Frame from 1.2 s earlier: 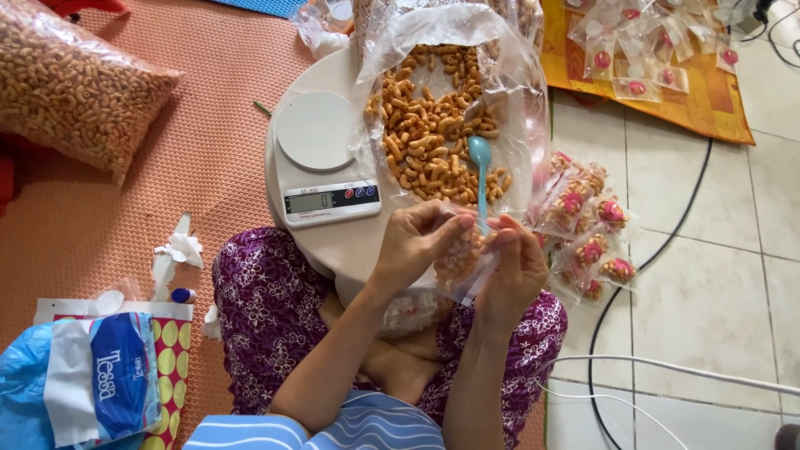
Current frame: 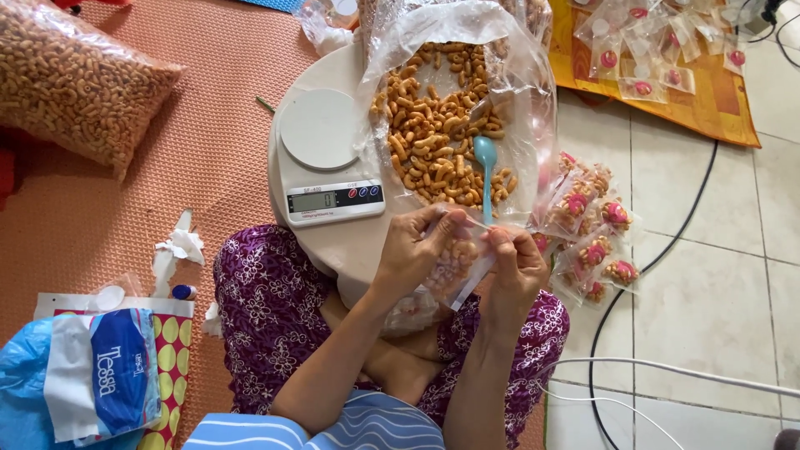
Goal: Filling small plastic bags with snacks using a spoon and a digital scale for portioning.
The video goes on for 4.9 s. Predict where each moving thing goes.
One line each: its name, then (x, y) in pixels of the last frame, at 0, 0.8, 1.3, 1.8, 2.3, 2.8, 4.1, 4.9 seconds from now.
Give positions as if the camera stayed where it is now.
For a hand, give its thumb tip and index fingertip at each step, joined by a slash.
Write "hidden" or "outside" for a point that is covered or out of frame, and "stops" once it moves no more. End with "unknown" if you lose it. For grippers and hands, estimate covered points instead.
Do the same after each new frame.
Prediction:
small clear snack bag with pink label: (458, 260) (456, 266) (460, 263) (457, 269) (459, 267) (460, 265) (458, 275) (474, 252)
left hand: (467, 213)/(473, 230) (468, 219)/(466, 235) (472, 225)/(466, 231) (470, 239)/(463, 235) (470, 225)/(466, 236) (470, 226)/(464, 234) (468, 239)/(461, 237) (422, 240)/(448, 234)
right hand: (499, 231)/(494, 238) (488, 232)/(480, 238) (479, 230)/(474, 225) (483, 235)/(480, 239) (480, 232)/(476, 235) (468, 231)/(469, 234) (472, 239)/(470, 240) (521, 278)/(523, 280)

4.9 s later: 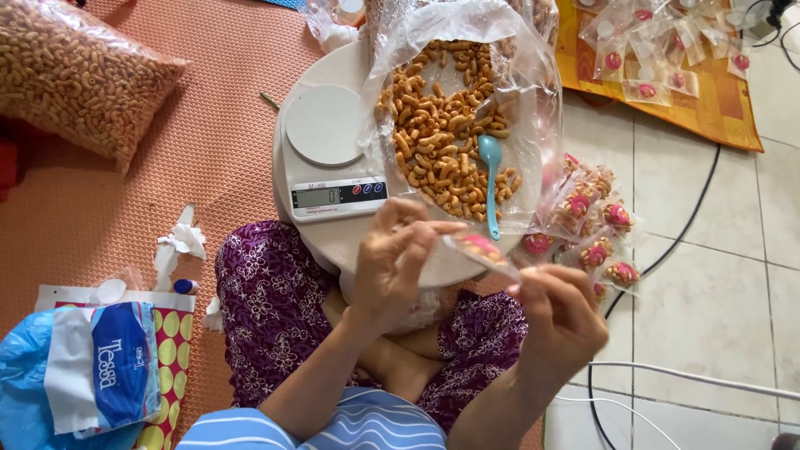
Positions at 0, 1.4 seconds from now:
small clear snack bag with pink label: (481, 251) (342, 127)
left hand: (430, 238)/(456, 232) (309, 148)/(291, 123)
right hand: (527, 278)/(530, 280) (550, 269)/(545, 255)

